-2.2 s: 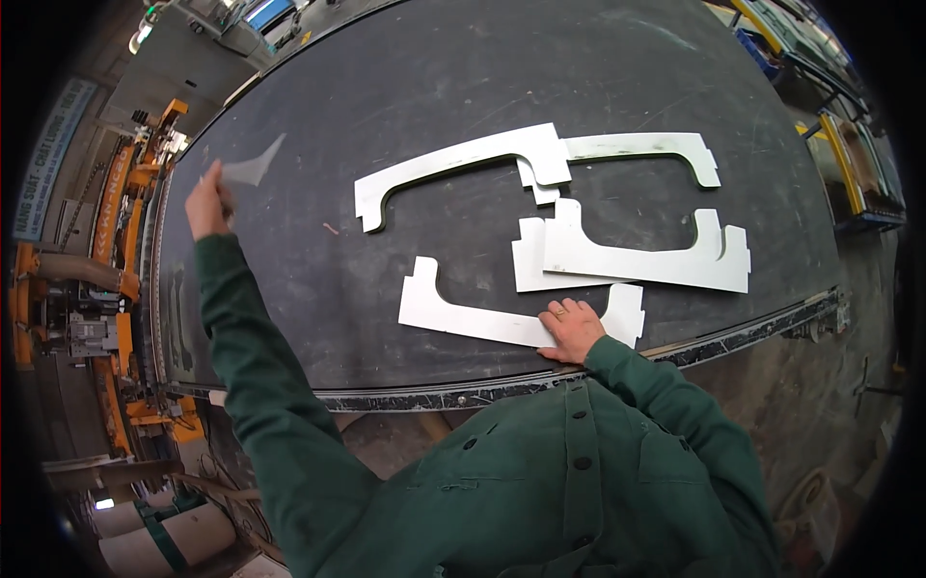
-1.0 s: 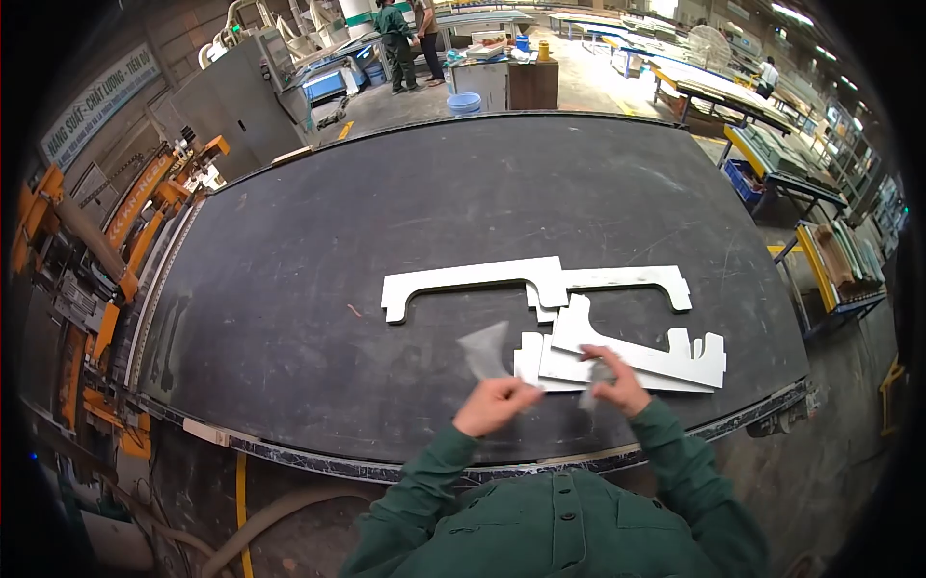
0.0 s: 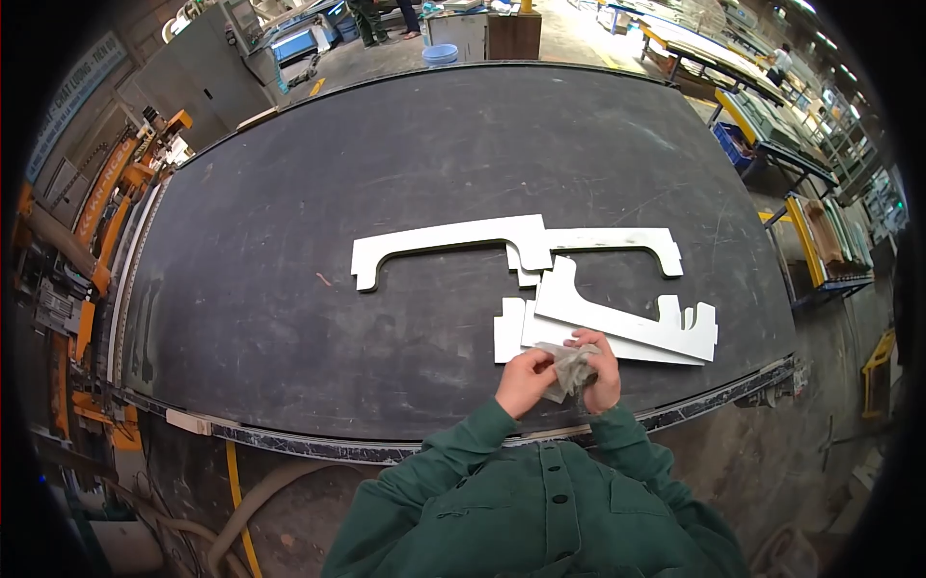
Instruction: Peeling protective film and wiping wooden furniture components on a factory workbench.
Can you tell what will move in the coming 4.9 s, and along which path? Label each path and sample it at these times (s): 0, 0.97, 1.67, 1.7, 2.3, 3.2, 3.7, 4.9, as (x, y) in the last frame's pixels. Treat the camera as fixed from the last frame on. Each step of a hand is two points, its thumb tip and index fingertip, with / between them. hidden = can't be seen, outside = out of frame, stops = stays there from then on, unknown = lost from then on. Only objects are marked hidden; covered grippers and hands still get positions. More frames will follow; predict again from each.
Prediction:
white U-shaped wooden panel: (449, 234) (447, 233) (410, 278) (414, 284) (479, 392) (426, 405) (389, 396) (372, 382)
crumpled wad of protective film: (569, 368) (617, 390) (604, 396) (604, 397) (624, 411) (555, 422) stops
left hand: (558, 365)/(558, 358) (465, 247)/(455, 217) (398, 248)/(428, 269) (408, 261)/(430, 278) (481, 416)/(487, 378) (422, 423)/(436, 389) (382, 414)/(388, 383) (467, 381)/(463, 378)
right hand: (586, 361)/(581, 342) (640, 342)/(626, 360) (618, 355)/(608, 366) (616, 357)/(608, 364) (627, 379)/(624, 368) (535, 402)/(542, 403) stops

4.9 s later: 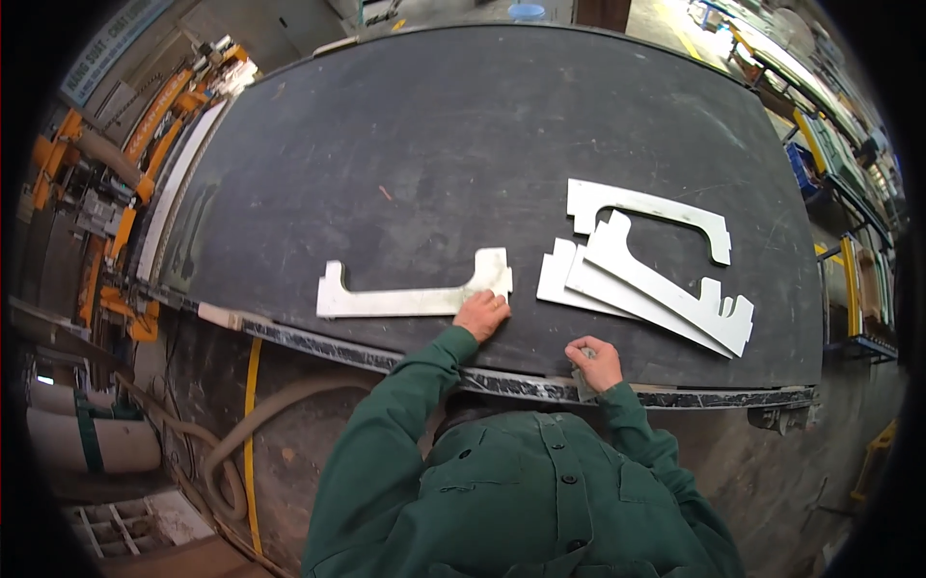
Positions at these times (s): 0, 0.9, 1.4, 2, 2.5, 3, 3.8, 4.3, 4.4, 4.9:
white U-shaped wooden panel: (414, 302) (381, 310) stops
crumpled wad of protective film: (583, 379) (490, 364) (478, 344) (475, 344) (474, 341) (475, 342) (519, 294) (505, 286) (494, 323) (482, 339)
left hand: (506, 317)/(503, 314) (477, 321)/(473, 310) (463, 306)/(457, 299) (480, 314)/(466, 299) (475, 311)/(467, 301) (470, 300)/(461, 297) (468, 303)/(460, 299) (475, 313)/(466, 290) (478, 310)/(467, 289) (480, 300)/(470, 295)
right hand: (569, 352)/(571, 351) (485, 335)/(490, 337) (473, 320)/(486, 317) (470, 322)/(483, 321) (467, 318)/(481, 323) (470, 318)/(483, 318) (477, 297)/(481, 293) (482, 286)/(491, 282) (479, 300)/(498, 296) (468, 309)/(489, 301)

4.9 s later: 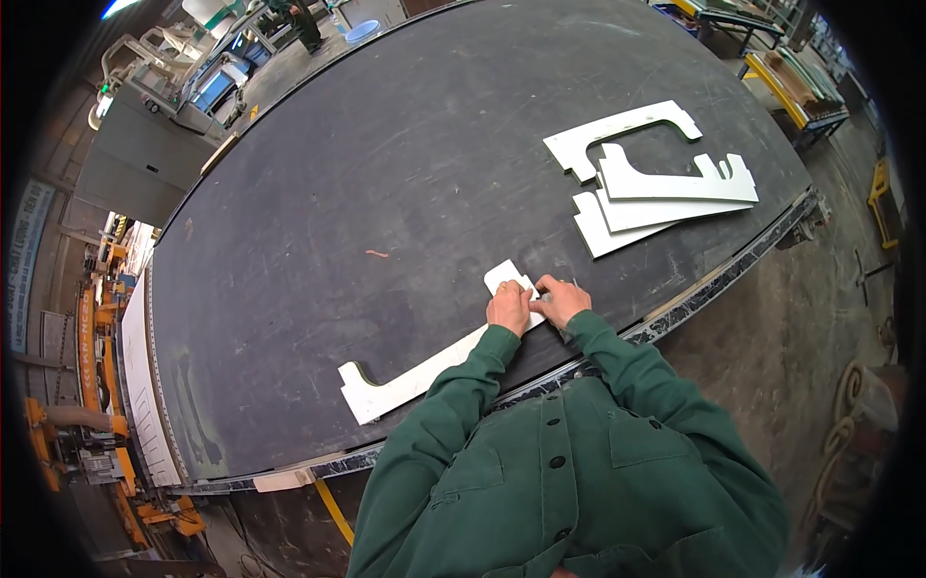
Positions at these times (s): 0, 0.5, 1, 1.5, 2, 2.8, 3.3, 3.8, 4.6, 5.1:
white U-shaped wooden panel: (441, 364) (442, 367) (445, 380) (453, 369) (452, 371) (443, 383) (449, 375) stops
crumpled wad of protective film: (560, 327) (560, 325) (555, 325) (556, 324) (560, 316) (547, 352) (532, 342) (507, 336) stops
translucent strip of protective film: hidden (508, 291) (492, 304) (460, 352) (251, 471) (522, 335) hidden hidden hidden hidden
left hand: (532, 293)/(519, 295) (511, 293)/(506, 298) (485, 301)/(484, 308) (434, 357)/(437, 364) (223, 479)/(229, 483) (514, 334)/(514, 330) (463, 362)/(459, 352) (461, 360)/(454, 358) (380, 382)/(368, 380) (444, 389)/(433, 372)
right hand: (530, 308)/(541, 289) (532, 306)/(543, 290) (530, 307)/(541, 293) (530, 305)/(543, 293) (531, 300)/(545, 283) (532, 343)/(514, 324) (500, 330)/(492, 315) (500, 362)/(487, 329) stops

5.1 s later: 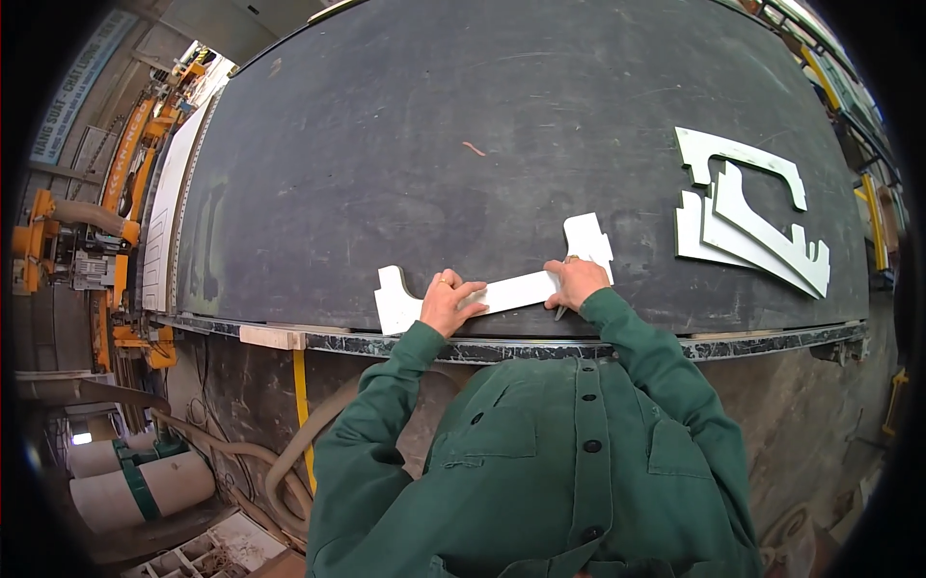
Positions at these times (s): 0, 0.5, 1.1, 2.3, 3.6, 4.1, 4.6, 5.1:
crumpled wad of protective film: (564, 289) (565, 289) (564, 290) (580, 306) (556, 273) stops
left hand: (482, 308)/(480, 286) (477, 299)/(471, 294) (418, 313)/(388, 318) (554, 269)/(562, 276) (470, 291)/(463, 290) (455, 292)/(450, 285) (454, 296)/(448, 292) (464, 295)/(458, 289)

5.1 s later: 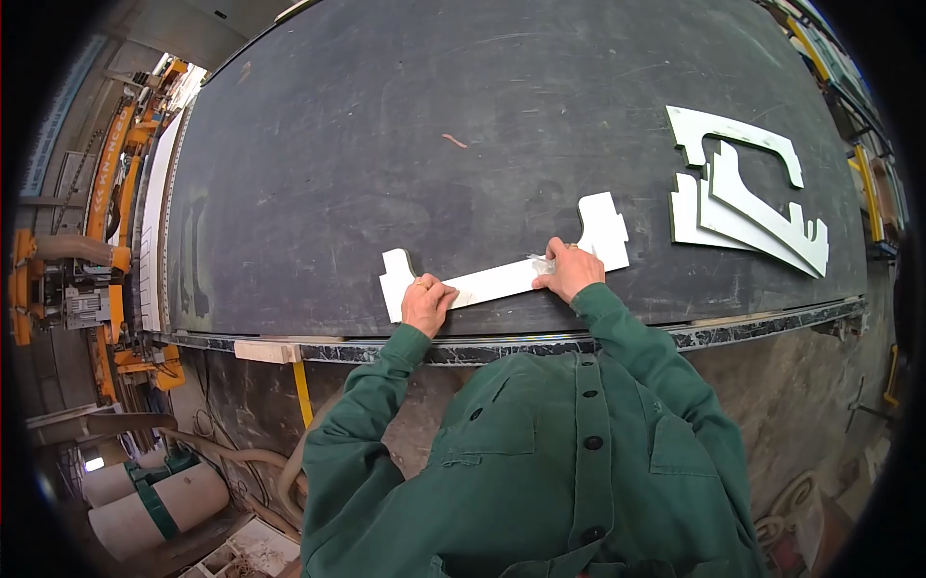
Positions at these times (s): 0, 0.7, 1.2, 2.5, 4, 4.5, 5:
white U-shaped wooden panel: (501, 282) (502, 280) (503, 280) (500, 270) (501, 261) stops
crumpled wad of protective film: (544, 266) (544, 266) (545, 266) (545, 261) (603, 309) (605, 306) (595, 312)
translucent piece of protective film: hidden (456, 290) (443, 296) (367, 271) hidden hidden hidden
left hand: (456, 295)/(449, 288) (461, 296)/(452, 286) (456, 302)/(451, 302) (319, 244)/(319, 258) (582, 307)/(581, 286) (489, 297)/(466, 270) (479, 285)/(457, 265)
right hand: (538, 284)/(555, 258) (537, 283)/(556, 258) (536, 283)/(556, 258) (537, 278)/(556, 254) (604, 283)/(600, 267) (609, 283)/(601, 270) (595, 281)/(588, 278)

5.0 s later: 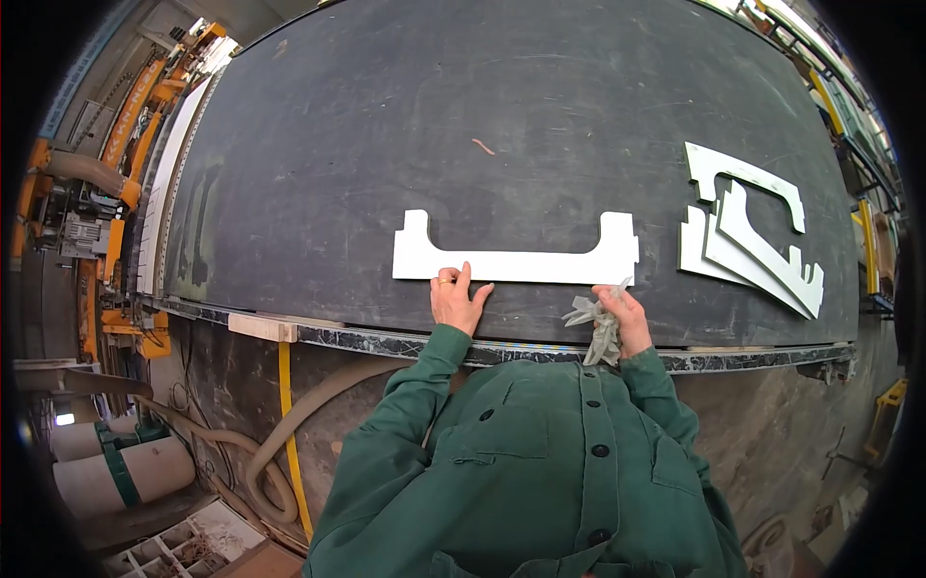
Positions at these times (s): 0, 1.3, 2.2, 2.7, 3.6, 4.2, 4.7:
crumpled wad of protective film: (599, 325) (569, 266) (568, 266) (568, 264) (568, 261) (557, 264) (553, 259)
left hand: (488, 288)/(469, 266) (493, 288)/(475, 278) (480, 299)/(470, 280) (484, 304)/(472, 282) (481, 283)/(470, 273) (476, 281)/(465, 280) (485, 285)/(477, 294)
right hand: (603, 295)/(596, 292) (559, 288)/(570, 256) (559, 287)/(571, 257) unknown

